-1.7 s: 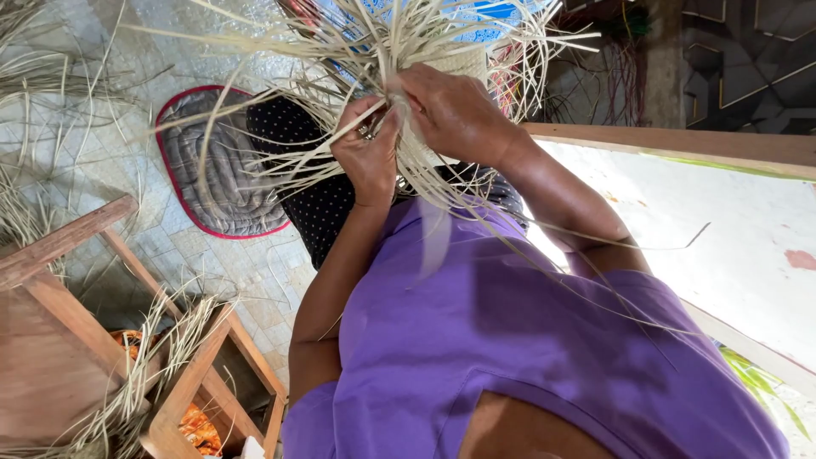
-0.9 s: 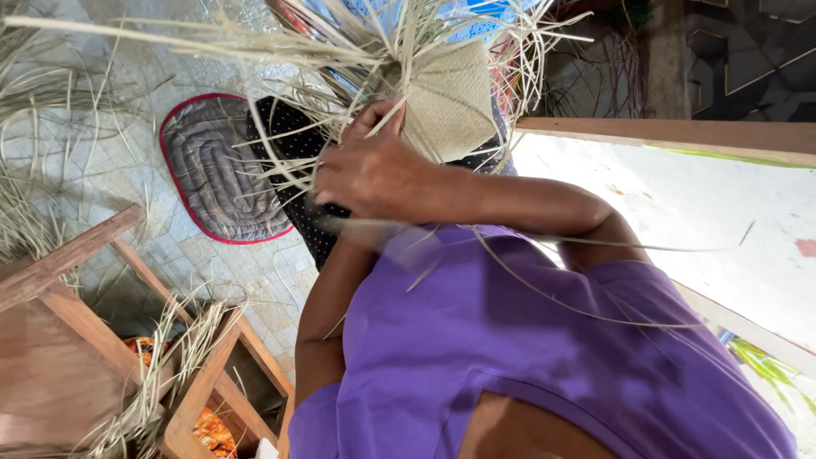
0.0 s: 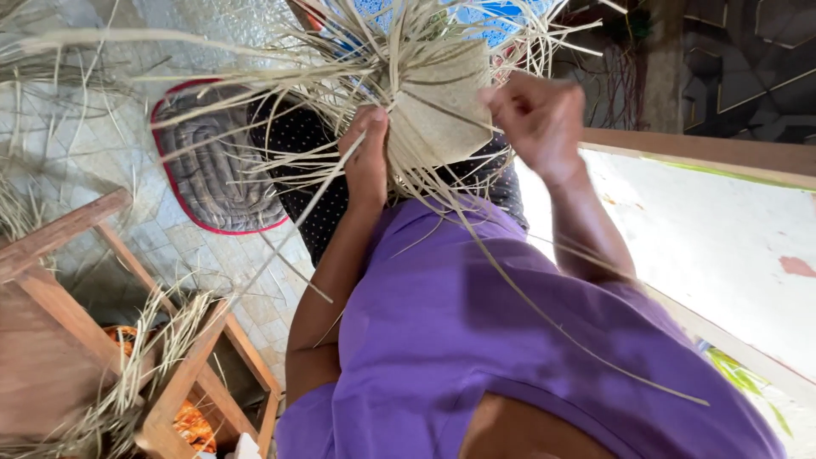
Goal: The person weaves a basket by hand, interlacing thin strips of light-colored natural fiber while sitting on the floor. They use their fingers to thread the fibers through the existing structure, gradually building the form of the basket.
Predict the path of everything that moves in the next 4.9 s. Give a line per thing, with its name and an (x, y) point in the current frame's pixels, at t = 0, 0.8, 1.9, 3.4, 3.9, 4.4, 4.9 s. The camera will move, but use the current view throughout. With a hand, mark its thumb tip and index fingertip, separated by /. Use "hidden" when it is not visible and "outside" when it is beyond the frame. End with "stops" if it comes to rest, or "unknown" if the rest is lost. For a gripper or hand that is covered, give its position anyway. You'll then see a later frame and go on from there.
partly woven straw basket with loose fiber ends: (431, 102) (424, 115) (447, 100) (440, 94) (442, 88) (443, 86) (431, 84)
left hand: (377, 110)/(390, 126) (375, 124)/(376, 126) (408, 110)/(404, 109) (409, 113)/(401, 112) (403, 128)/(404, 129) (407, 122)/(411, 125) (389, 105)/(390, 104)
right hand: (478, 107)/(486, 128) (472, 127)/(475, 96) (490, 96)/(460, 85) (469, 130)/(445, 107) (477, 109)/(462, 85) (488, 95)/(473, 78) (497, 103)/(495, 94)

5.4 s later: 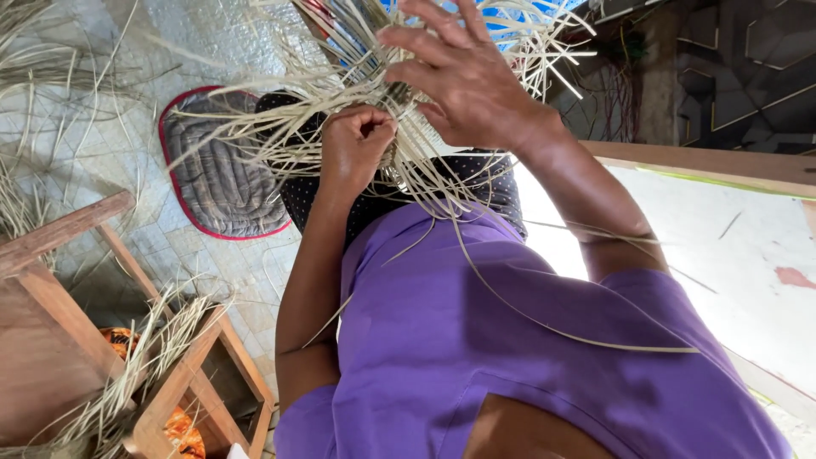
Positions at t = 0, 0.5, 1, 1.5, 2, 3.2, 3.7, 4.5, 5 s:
partly woven straw basket with loose fiber ends: (431, 105) (429, 104) (432, 108) (433, 108) (435, 107) (435, 114) (442, 110) (447, 112) (436, 115)
left hand: (395, 123)/(395, 138) (389, 129)/(388, 141) (385, 117)/(384, 108) (390, 119)/(389, 115) (391, 127)/(391, 127) (397, 137)/(399, 139) (396, 138)/(405, 139) (408, 139)/(409, 149) (402, 135)/(402, 146)
right hand: (420, 99)/(392, 80) (410, 34)/(414, 50) (418, 101)/(413, 84) (415, 108)/(402, 79) (425, 81)/(382, 29) (397, 125)/(399, 128) (416, 171)/(429, 175) (424, 162)/(430, 165) (386, 117)/(394, 129)

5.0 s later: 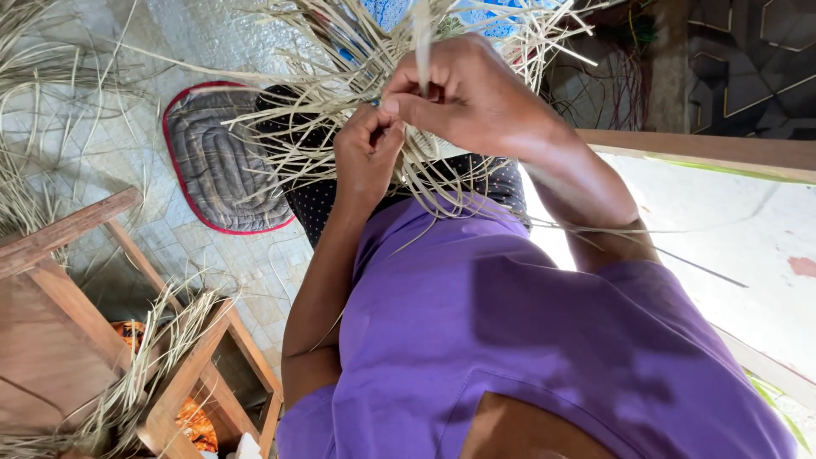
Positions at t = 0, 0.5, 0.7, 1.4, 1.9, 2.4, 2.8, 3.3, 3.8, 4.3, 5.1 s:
left hand: (399, 123)/(400, 133) (398, 120)/(395, 137) (393, 120)/(396, 131) (406, 122)/(408, 131) (408, 118)/(405, 136) (405, 114)/(404, 123) (402, 116)/(404, 119) (409, 111)/(406, 115) (392, 105)/(381, 130) (402, 105)/(399, 123) (393, 106)/(387, 106)
right hand: (380, 102)/(389, 115) (381, 91)/(393, 95) (387, 112)/(408, 112) (435, 144)/(452, 157) (396, 94)/(397, 111) (419, 99)/(418, 100) (411, 114)/(407, 108) (404, 120)/(407, 114) (390, 68)/(397, 83) (768, 144)/(764, 140) (398, 108)/(387, 102)

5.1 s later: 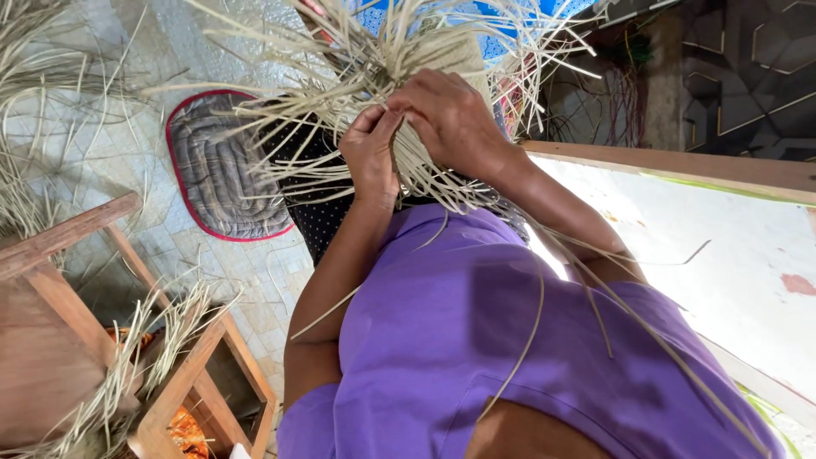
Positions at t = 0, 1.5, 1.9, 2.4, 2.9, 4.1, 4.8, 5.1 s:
partly woven straw basket with loose fiber ends: (431, 92) (455, 99) (462, 98) (447, 96) (434, 101) stops
left hand: (400, 108)/(394, 108) (420, 97)/(413, 102) (422, 97)/(419, 118) (403, 107)/(407, 106) (372, 166)/(365, 179) (404, 120)/(407, 125) (404, 125)/(406, 123) (413, 110)/(413, 131)
right hand: (406, 109)/(395, 102) (296, 211)/(301, 211) (314, 232)/(328, 232) (418, 133)/(452, 155) (405, 138)/(433, 154) (418, 122)/(419, 137) (392, 113)/(396, 103) (401, 103)/(400, 98)

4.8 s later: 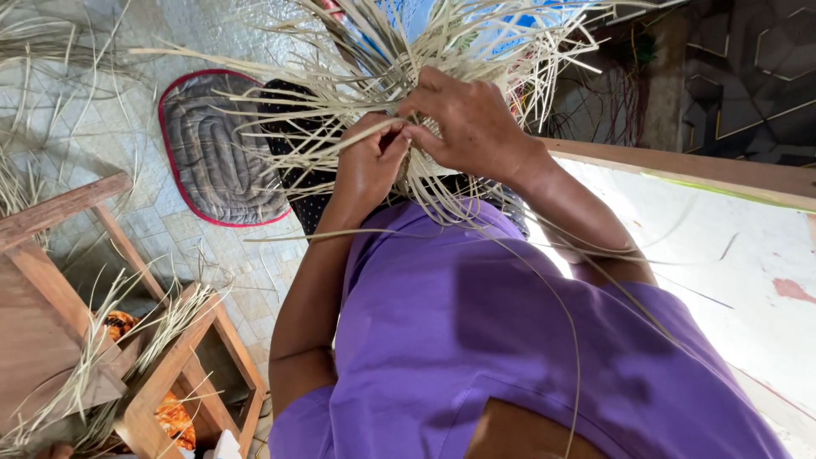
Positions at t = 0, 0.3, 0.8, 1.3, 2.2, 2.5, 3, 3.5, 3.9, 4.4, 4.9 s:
partly woven straw basket with loose fiber ends: (441, 115) (445, 113) (459, 116) (462, 107) (459, 116) (453, 116) (456, 117) (461, 117) (457, 119) (451, 122) (450, 124)
left hand: (410, 134)/(411, 132) (420, 121)/(419, 142) (428, 130)/(431, 138) (428, 137)/(435, 142) (423, 130)/(426, 143) (415, 127)/(406, 147) (420, 126)/(421, 134) (430, 129)/(427, 145) (426, 125)/(426, 142) (415, 123)/(407, 144) (420, 123)/(415, 140)
right hand: (398, 123)/(402, 112) (408, 115)/(407, 109) (469, 148)/(468, 168) (441, 151)/(457, 152) (419, 110)/(421, 108) (417, 94)/(424, 107) (465, 136)/(476, 153) (435, 107)/(433, 127) (446, 107)/(450, 113) (414, 100)/(429, 101) (453, 156)/(467, 155)

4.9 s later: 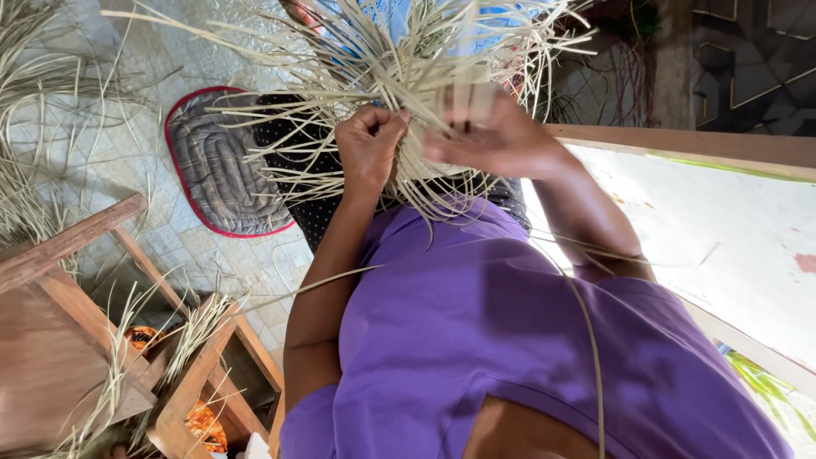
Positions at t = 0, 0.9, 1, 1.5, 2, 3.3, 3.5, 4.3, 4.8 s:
left hand: (406, 114)/(402, 132) (400, 113)/(401, 125) (400, 120)/(395, 139) (397, 119)/(383, 118) (396, 113)/(388, 115) (400, 116)/(388, 113) (397, 108)/(388, 115) (389, 110)/(390, 131) (387, 109)/(399, 118)
right hand: (437, 144)/(450, 142) (422, 138)/(421, 139) (427, 114)/(422, 116) (388, 80)/(367, 44) (455, 72)/(445, 74) (404, 115)/(407, 113) (399, 107)/(406, 105) (293, 204)/(301, 206) (324, 316)/(336, 301)

